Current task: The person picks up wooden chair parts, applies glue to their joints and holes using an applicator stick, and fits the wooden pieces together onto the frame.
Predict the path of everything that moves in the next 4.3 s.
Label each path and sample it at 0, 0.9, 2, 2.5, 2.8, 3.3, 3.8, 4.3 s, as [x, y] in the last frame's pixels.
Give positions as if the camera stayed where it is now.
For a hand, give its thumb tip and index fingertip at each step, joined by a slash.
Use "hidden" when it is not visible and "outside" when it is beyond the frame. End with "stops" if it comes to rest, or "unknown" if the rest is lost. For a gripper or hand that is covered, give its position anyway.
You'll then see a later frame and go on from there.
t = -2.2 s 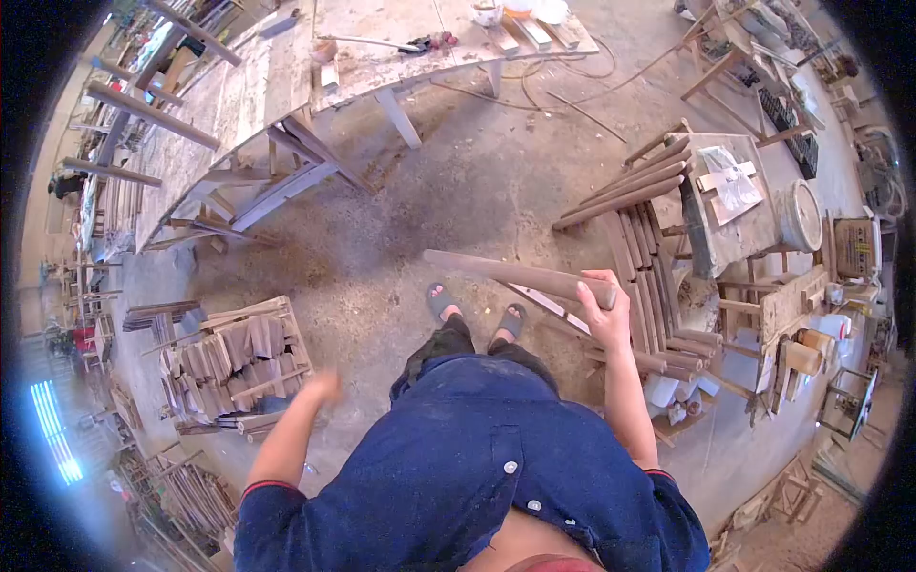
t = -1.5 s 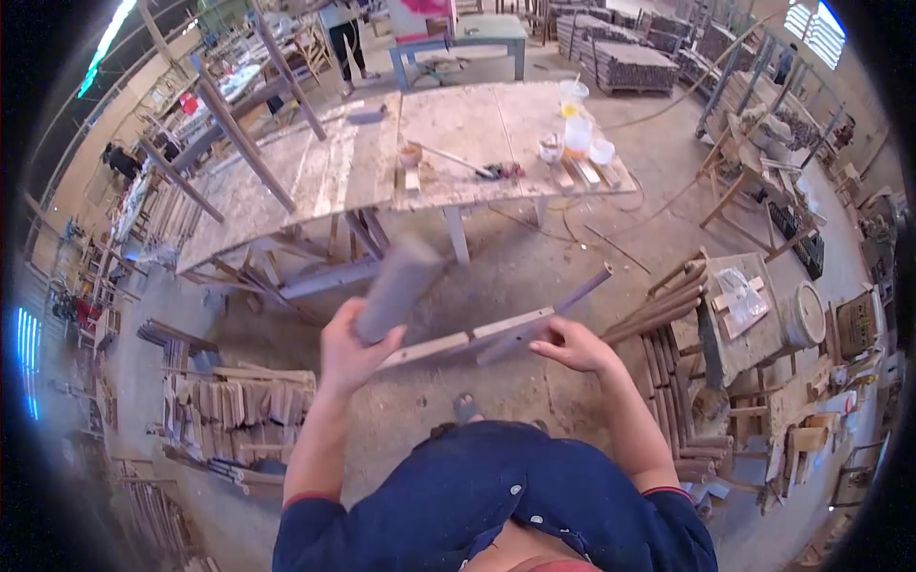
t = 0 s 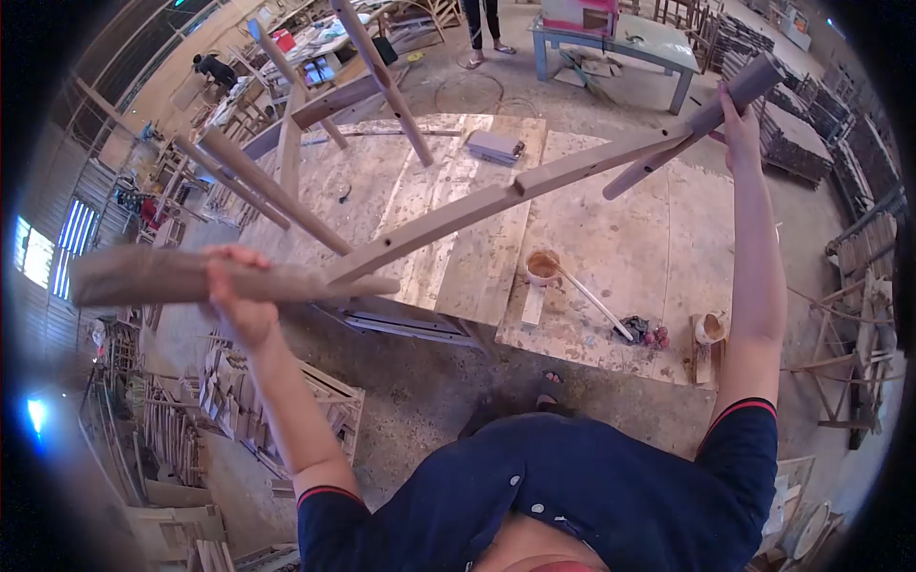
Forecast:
wooden chair frame piece with two legs and a notched crossbar: [512, 190] [481, 124] [498, 138] [507, 148] [521, 157] [543, 187] [543, 203] [532, 221]
thin wooden glue applicator stick: [590, 299] [590, 291] [571, 295] [566, 299] [570, 282] [582, 268] [588, 265] [583, 274]
left hand: [207, 270]/[220, 246] [286, 113]/[294, 122] [283, 146]/[288, 149] [283, 173]/[287, 171] [282, 196]/[279, 184] [297, 250]/[289, 238] [299, 264]/[296, 249] [293, 275]/[291, 261]
right hand: [722, 84]/[722, 91] [586, 286]/[588, 289] [570, 291]/[570, 296] [562, 299]/[571, 296] [570, 286]/[575, 284] [581, 278]/[587, 269] [591, 272]/[594, 267] [587, 280]/[584, 277]

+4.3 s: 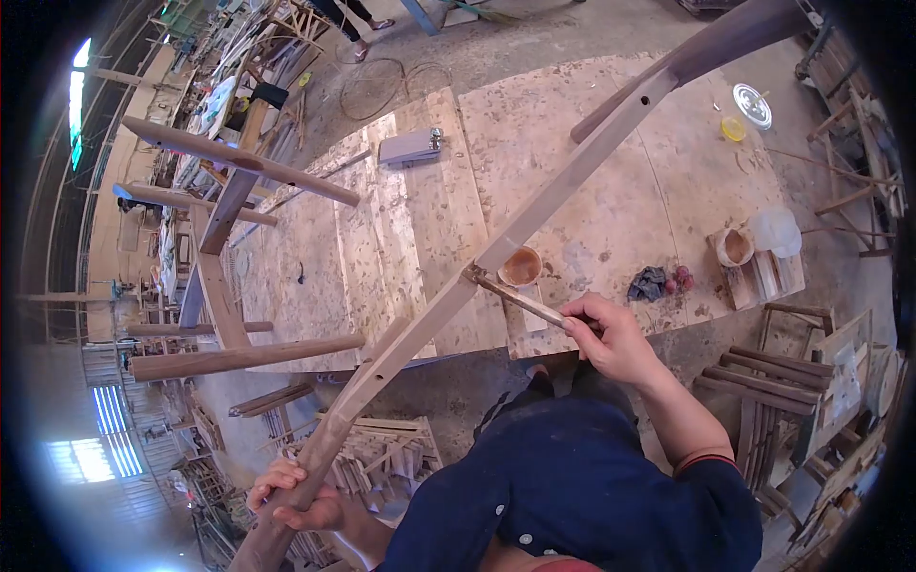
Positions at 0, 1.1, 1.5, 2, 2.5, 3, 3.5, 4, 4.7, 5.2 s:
wooden chair frame piece with two legs and a notched crossbar: [472, 276] [399, 292] [316, 349] [299, 355] [303, 360] [355, 288] [417, 162] [361, 86] [292, 80] [237, 188]
thin wooden glue applicator stick: [563, 320] [548, 322] [533, 312] [521, 319] [522, 324] [535, 314] [578, 320] [584, 317] [601, 311] [554, 334]
left hand: [276, 513]/[266, 487] [232, 470]/[212, 445] [223, 455]/[201, 428] [221, 445]/[198, 424] [229, 450]/[202, 431] [219, 413]/[198, 387] [350, 332]/[338, 318] [262, 337]/[255, 308] unknown
right hand: [570, 325]/[566, 319] [555, 329]/[559, 314] [534, 317]/[529, 302] [525, 326]/[521, 312] [526, 331]/[521, 318] [537, 322]/[539, 304] [578, 328]/[585, 314] [582, 324]/[586, 311] [590, 308]/[589, 296] [545, 338]/[540, 328]

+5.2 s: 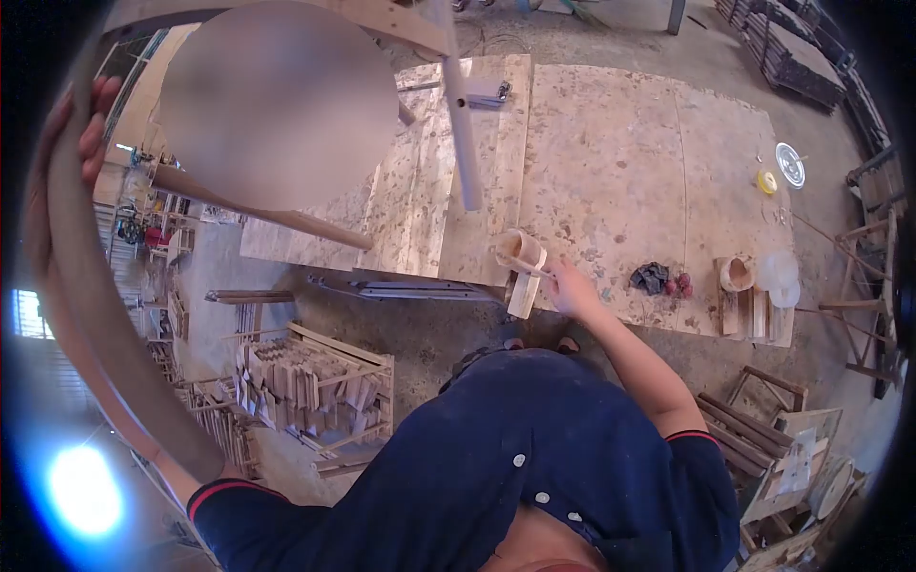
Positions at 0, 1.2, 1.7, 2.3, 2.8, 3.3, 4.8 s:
wooden chair frame piece with two legs and a notched crossbar: [379, 14] [313, 156] [314, 153] [300, 166] [256, 197] [182, 257] [194, 201]
thin wooden glue applicator stick: [558, 279] [584, 252] [587, 267] [593, 279] [589, 301] [491, 229] [486, 233]
left hand: [75, 105]/[111, 86] [84, 183]/[120, 154] [69, 375]/[79, 344] [83, 384]/[101, 367] [87, 381]/[109, 367] [97, 372]/[123, 364] [97, 365]/[129, 372]
right hand: [549, 279]/[548, 269] [570, 251]/[571, 248] [573, 262]/[575, 270] [584, 277]/[588, 265] [581, 282]/[575, 290] [477, 238]/[476, 230] [461, 245]/[465, 236]

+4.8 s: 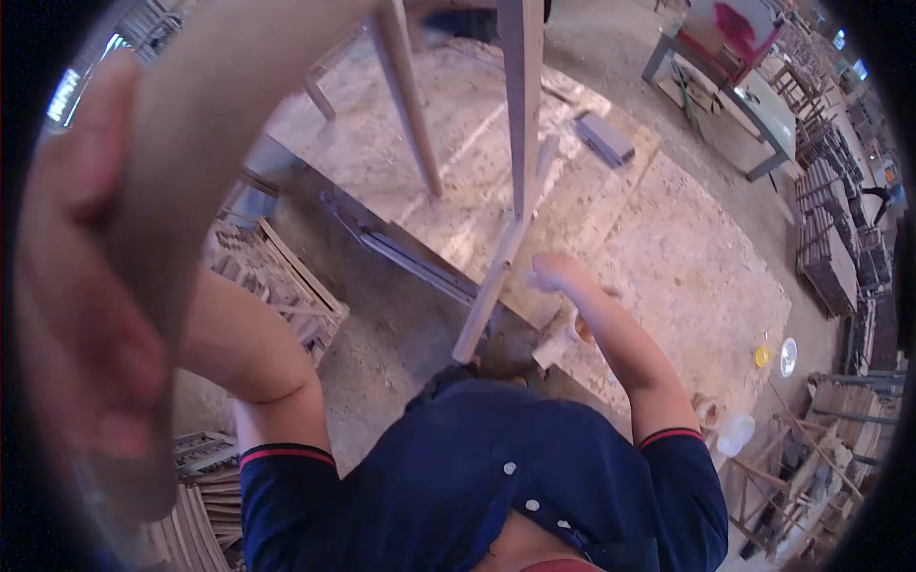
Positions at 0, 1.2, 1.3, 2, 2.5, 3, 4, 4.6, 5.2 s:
wooden chair frame piece with two legs and a notched crossbar: [522, 93] outside outside [277, 31] [299, 54] [484, 36] hidden [200, 125] [195, 133]
thin wooden glue applicator stick: [565, 282] [555, 282] [551, 278] [551, 276] [545, 276] [540, 276] [536, 279] hidden hidden
right hand: [537, 278]/[543, 271] [533, 278]/[535, 274] [529, 274]/[531, 271] [517, 263]/[519, 261] [516, 264]/[520, 262] [516, 267]/[517, 266] [517, 270]/[520, 262] [519, 260]/[525, 247] [513, 265]/[520, 257]

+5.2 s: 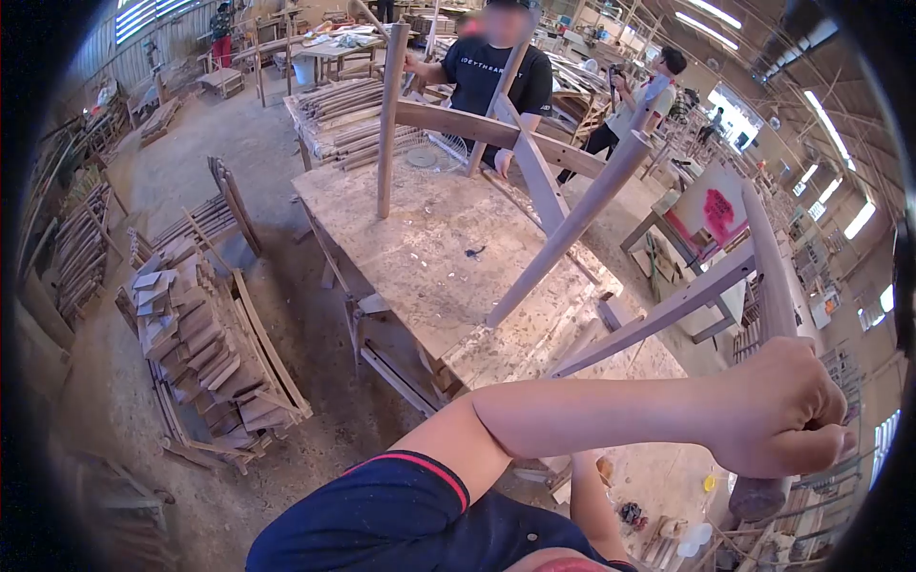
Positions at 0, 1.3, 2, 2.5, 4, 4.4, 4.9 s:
wooden chair frame piece with two legs and a notched crossbar: [651, 322] [621, 263] [625, 267] [661, 267] [664, 312] stops
left hand: [825, 449]/[778, 440] [806, 368]/[749, 371] [809, 368]/[749, 369] [811, 319]/[764, 367] [811, 489]/[793, 481] [813, 488]/[790, 481] [818, 483]/[791, 480]

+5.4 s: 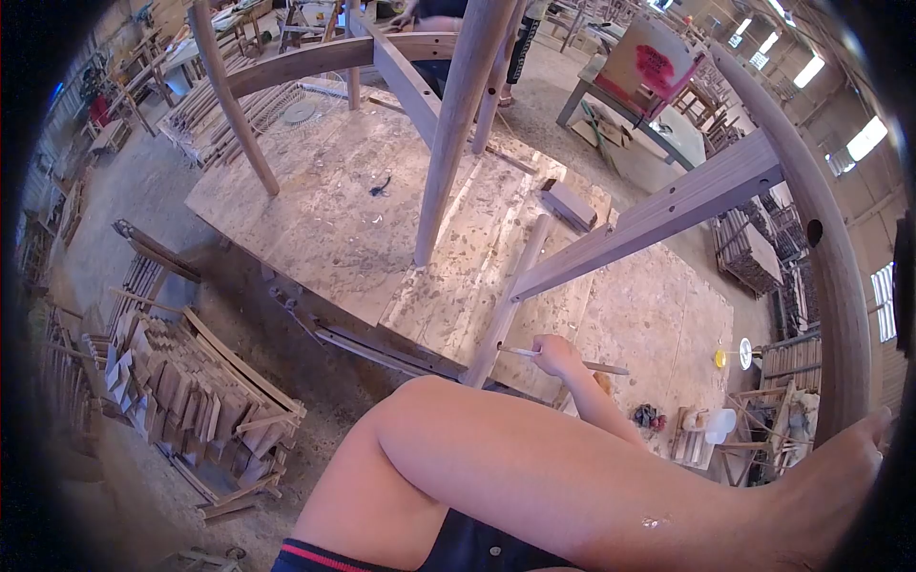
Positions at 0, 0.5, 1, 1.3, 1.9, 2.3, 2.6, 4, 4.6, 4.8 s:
wooden chair frame piece with two legs and a notched crossbar: [613, 239] [618, 242] [638, 250] [698, 305] [826, 489] [541, 249] [532, 246] [524, 273] [524, 272] hidden
thin wooden glue applicator stick: [564, 360] [563, 362] [565, 366] [550, 367] [557, 369] [546, 384] [547, 387] [551, 362] [529, 389] hidden
right hand: [534, 360]/[538, 352] [535, 361]/[538, 354] [538, 362]/[539, 358] [538, 366]/[536, 361] [529, 362]/[529, 357] [521, 385]/[518, 382] [524, 385]/[520, 381] [515, 375]/[515, 372] [524, 386]/[524, 391] unknown

